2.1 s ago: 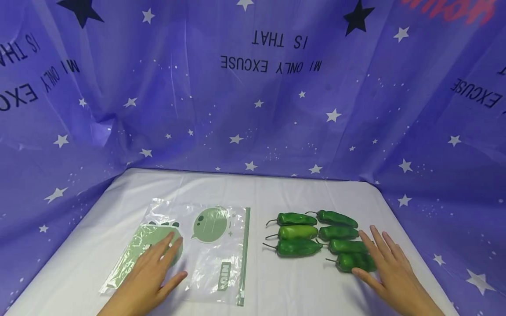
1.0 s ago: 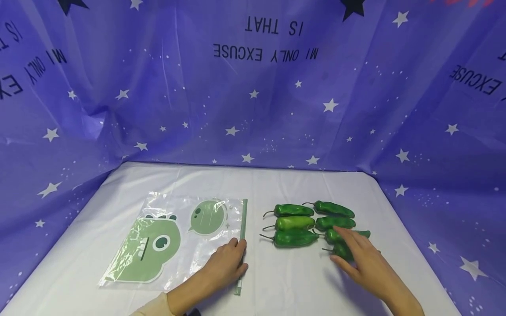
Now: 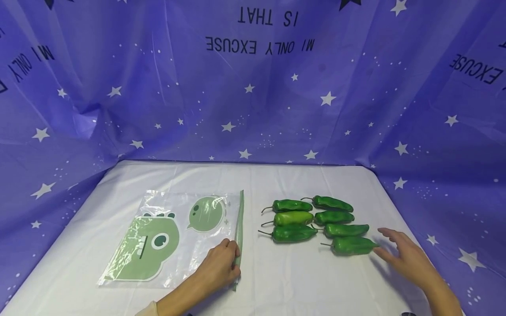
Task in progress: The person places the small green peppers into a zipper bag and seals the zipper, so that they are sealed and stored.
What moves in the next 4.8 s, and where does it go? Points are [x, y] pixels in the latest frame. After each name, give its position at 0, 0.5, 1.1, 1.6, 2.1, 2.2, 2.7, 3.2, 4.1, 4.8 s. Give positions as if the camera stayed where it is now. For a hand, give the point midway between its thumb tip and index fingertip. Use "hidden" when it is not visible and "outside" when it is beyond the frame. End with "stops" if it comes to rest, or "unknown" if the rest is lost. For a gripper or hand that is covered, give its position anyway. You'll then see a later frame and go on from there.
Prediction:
clear zipper bag with green dinosaur print: [181, 238] [182, 237] [181, 236] [182, 235] [182, 234] [182, 234] [185, 232] stops
green pepper: [353, 246] [353, 246] [354, 244] [353, 245] [349, 231] [348, 226] [328, 204] [297, 195] [291, 199] [280, 196]
left hand: [235, 262] [236, 261] [234, 261] [232, 263] [232, 259] [232, 257] [232, 248] [230, 246] [225, 239] [224, 241]
right hand: [377, 240] [373, 245] [369, 244] [370, 248] [368, 235] [365, 229] [344, 206] [312, 195] [300, 198] [283, 193]

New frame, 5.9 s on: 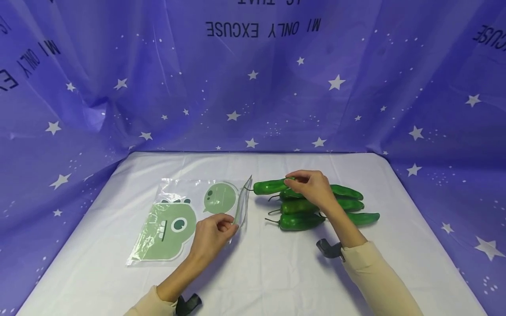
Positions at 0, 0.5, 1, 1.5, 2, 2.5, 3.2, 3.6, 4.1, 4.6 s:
clear zipper bag with green dinosaur print: [195, 220] [196, 224] [196, 225] [193, 229] [195, 232] [195, 232] [197, 235] [197, 235] [197, 235] [189, 232]
green pepper: [274, 186] [266, 183] [265, 181] [261, 178] [255, 182] [250, 176] [246, 179] [245, 184] [244, 188] [232, 193]
right hand: [284, 180] [275, 175] [273, 172] [271, 167] [265, 171] [264, 163] [253, 168] [253, 172] [251, 179] [240, 183]

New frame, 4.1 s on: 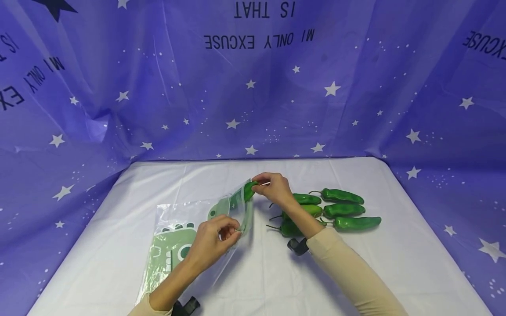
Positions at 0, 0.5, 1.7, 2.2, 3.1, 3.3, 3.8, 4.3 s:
clear zipper bag with green dinosaur print: [198, 241] [190, 239] [185, 228] [186, 229] [187, 236] [188, 237] stops
green pepper: [244, 194] [232, 199] [236, 202] [234, 202] [232, 199] stops
left hand: [238, 233] [233, 239] [213, 239] [214, 241] [216, 231] stops
right hand: [250, 185] [239, 190] [247, 196] [247, 196] [241, 191] [240, 191] [251, 185] [338, 184]

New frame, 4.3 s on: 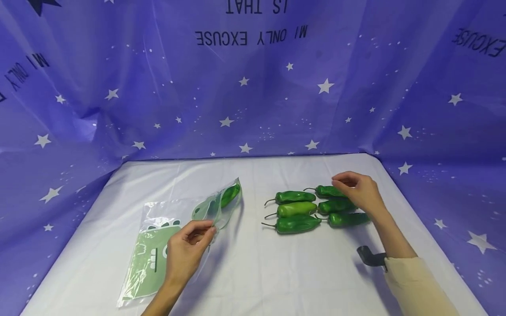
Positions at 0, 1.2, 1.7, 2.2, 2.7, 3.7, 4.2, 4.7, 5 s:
clear zipper bag with green dinosaur print: [184, 240] [183, 240] [183, 240] [186, 240] [186, 240] [189, 242] [181, 253] [184, 256] [186, 255]
green pepper: [227, 197] [226, 197] [227, 197] [229, 198] [230, 203] [229, 202] [217, 208] stops
green pepper: [349, 219] [352, 219] [360, 212] [281, 181] [271, 182] [266, 183] [251, 188] [246, 193] [248, 193]
left hand: [212, 228] [210, 230] [210, 230] [214, 231] [214, 231] [219, 235] [218, 232] [223, 231] [222, 227]
right hand: [332, 181] [371, 217] [381, 210] [302, 175] [288, 174] [280, 174] [265, 180] [256, 187] [259, 186]

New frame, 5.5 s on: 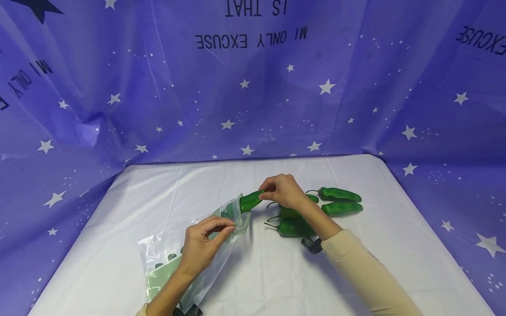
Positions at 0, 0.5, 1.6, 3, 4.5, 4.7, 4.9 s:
clear zipper bag with green dinosaur print: [194, 259] [194, 257] [192, 229] [196, 249] [184, 216] stops
green pepper: [227, 211] [227, 209] [225, 198] hidden [219, 196] stops
green pepper: [251, 201] [247, 203] [245, 194] [242, 202] [230, 202] stops
left hand: [232, 228] [233, 227] [225, 219] [239, 219] [208, 228] stops
right hand: [258, 195] [250, 198] [253, 192] [241, 197] [241, 194] [246, 193] [256, 191]

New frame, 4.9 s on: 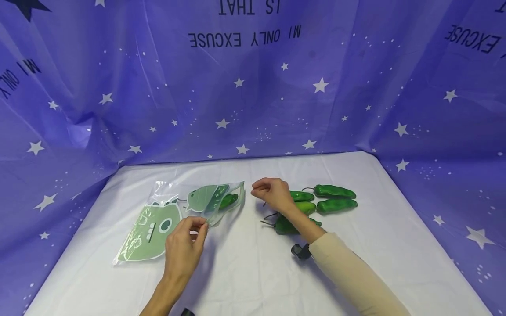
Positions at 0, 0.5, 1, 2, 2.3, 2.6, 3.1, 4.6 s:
clear zipper bag with green dinosaur print: [182, 219] [180, 220] [179, 220] [181, 225] [182, 229] [182, 228] [181, 237] [181, 239]
green pepper: [217, 196] [215, 195] [214, 196] [221, 194] [222, 193] [219, 185] [218, 191] hidden
green pepper: [226, 202] [224, 202] [224, 203] [226, 203] [228, 199] [229, 188] hidden hidden
green pepper: [336, 205] [336, 205] [332, 204] [255, 190] [252, 184] [251, 171] [238, 186] [230, 197]
left hand: [203, 225] [199, 224] [199, 226] [204, 212] [200, 204] [195, 198] [197, 198] [200, 209]
right hand: [252, 190] [341, 192] [347, 205] [267, 184] [262, 174] [263, 162] [248, 179] [241, 191]

